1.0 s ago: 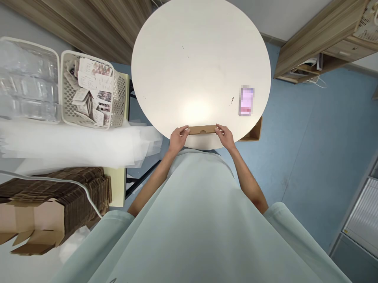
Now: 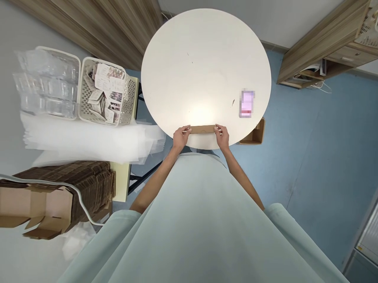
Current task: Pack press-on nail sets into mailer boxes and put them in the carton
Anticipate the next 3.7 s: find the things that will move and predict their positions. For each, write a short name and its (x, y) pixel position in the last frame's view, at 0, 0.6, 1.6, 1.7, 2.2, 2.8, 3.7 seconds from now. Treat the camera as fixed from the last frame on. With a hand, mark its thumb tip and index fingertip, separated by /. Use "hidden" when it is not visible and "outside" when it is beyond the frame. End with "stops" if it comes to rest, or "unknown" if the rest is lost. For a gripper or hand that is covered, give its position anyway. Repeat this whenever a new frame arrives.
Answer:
small brown mailer box with white label: (203, 130) (203, 139) (220, 166) (232, 166) (274, 170) (283, 158) (279, 131)
left hand: (190, 129)/(190, 127) (194, 144)/(193, 141) (207, 166)/(206, 158) (219, 164)/(215, 157) (259, 167)/(250, 159) (260, 152)/(257, 150) (272, 137)/(269, 137)
right hand: (215, 126)/(214, 125) (214, 143)/(214, 142) (229, 175)/(230, 170) (238, 174)/(238, 169) (274, 179)/(269, 173) (283, 169)/(281, 166) (272, 138)/(275, 138)

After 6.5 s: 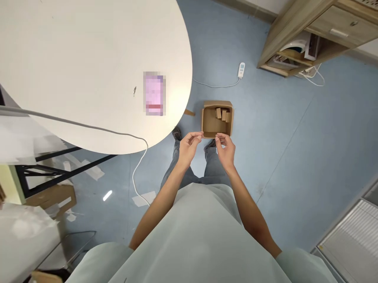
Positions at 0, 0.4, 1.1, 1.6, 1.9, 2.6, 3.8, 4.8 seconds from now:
left hand: (202, 136)/(201, 136) (153, 133)/(153, 135) (119, 127)/(118, 130) outside/(10, 155) outside outside outside outside
right hand: (217, 138)/(216, 136) (165, 129)/(167, 128) (133, 125)/(138, 126) (47, 134)/(72, 135) outside outside outside outside

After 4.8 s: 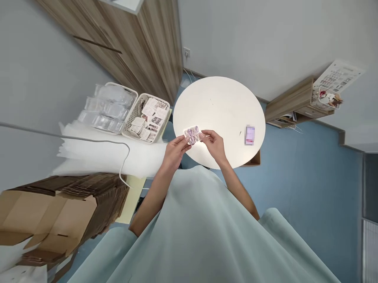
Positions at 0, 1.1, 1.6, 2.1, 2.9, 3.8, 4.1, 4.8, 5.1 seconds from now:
card of purple press-on nails: (192, 135) (206, 138) (199, 135) (200, 140) (199, 136) (202, 137) (201, 140) stops
left hand: (190, 136)/(189, 137) (200, 139)/(208, 141) (203, 144)/(195, 133) (192, 141)/(190, 138) (201, 146)/(193, 133) (196, 135)/(193, 137) (192, 129)/(193, 142) (199, 144)/(196, 130) (199, 144)/(196, 130)
right hand: (199, 134)/(201, 134) (212, 135)/(208, 138) (203, 135)/(205, 138) (207, 136)/(207, 139) (199, 137)/(201, 138) (208, 134)/(208, 137) (206, 143)/(206, 143) (203, 150)/(204, 145) (205, 150)/(204, 147)

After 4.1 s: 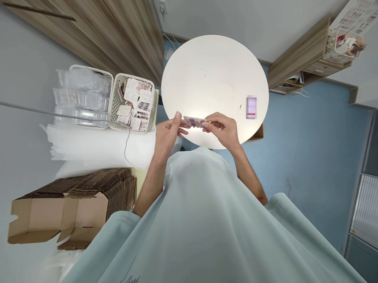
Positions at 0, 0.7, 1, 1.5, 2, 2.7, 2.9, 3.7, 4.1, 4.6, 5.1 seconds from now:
card of purple press-on nails: (194, 122) (196, 121) (198, 121) (207, 125) (199, 124) (185, 127) stops
clear hinged plastic case: hidden hidden hidden hidden hidden hidden hidden hidden (94, 99) (87, 101) (166, 111)
left hand: (181, 109)/(187, 125) (193, 127)/(187, 110) (193, 127)/(187, 111) (199, 129)/(193, 118) (193, 127)/(187, 121) (163, 134)/(163, 131) (155, 135)/(155, 132) (108, 106)/(94, 99) (108, 101)/(101, 94) (97, 97)/(98, 95) (154, 109)/(162, 109)
right hand: (201, 124)/(202, 125) (199, 134)/(199, 127) (202, 133)/(200, 129) (211, 119)/(210, 121) (191, 134)/(193, 111) (183, 131)/(182, 117) (184, 132)/(185, 118) (149, 129)/(155, 107) (155, 130)/(160, 113) (153, 131)/(158, 114) (172, 122)/(177, 115)

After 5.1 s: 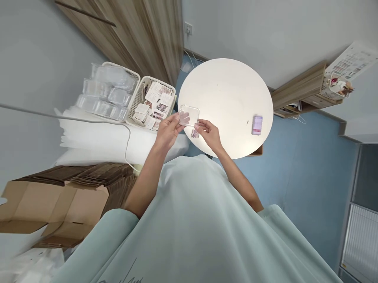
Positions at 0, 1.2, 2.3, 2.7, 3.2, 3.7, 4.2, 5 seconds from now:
clear hinged plastic case: (189, 116) (214, 137) (215, 143) (218, 144) (224, 139) (210, 140) (177, 138) (181, 138)
left hand: (180, 112)/(184, 113) (217, 143)/(211, 129) (215, 146)/(214, 134) (214, 148)/(213, 132) (217, 148)/(214, 136) (206, 146)/(203, 131) (173, 144)/(168, 132) (177, 144)/(173, 134)
right hand: (193, 125)/(195, 121) (215, 147)/(213, 134) (221, 147)/(217, 141) (225, 146)/(222, 141) (227, 134)/(225, 132) (213, 132)/(212, 130) (198, 137)/(199, 131) (205, 133)/(205, 132)

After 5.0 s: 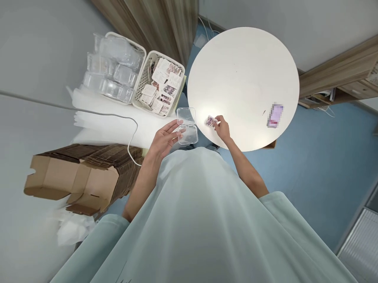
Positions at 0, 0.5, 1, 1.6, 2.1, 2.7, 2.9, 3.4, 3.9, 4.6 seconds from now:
card of purple press-on nails: (211, 122) (247, 113) (232, 125) (224, 132) (223, 136) (222, 137) (225, 132) (229, 128) (231, 126) (221, 122)
clear hinged plastic case: (187, 126) (219, 120) (227, 119) (225, 122) (226, 125) (226, 126) (226, 129) (229, 126) (231, 125) (221, 120)
left hand: (182, 132)/(180, 121) (214, 127)/(212, 113) (222, 127)/(219, 110) (220, 129)/(217, 111) (219, 132)/(218, 116) (218, 132)/(216, 116) (219, 126)/(216, 112) (224, 125)/(221, 108) (224, 123)/(220, 111) (214, 126)/(209, 119)
right hand: (214, 122)/(215, 120) (251, 115)/(252, 110) (237, 124)/(237, 120) (229, 131)/(226, 125) (243, 114)/(238, 111) (243, 111)/(237, 111) (240, 128)/(237, 124) (236, 138)/(238, 131) (238, 131)/(236, 137) (225, 126)/(224, 133)

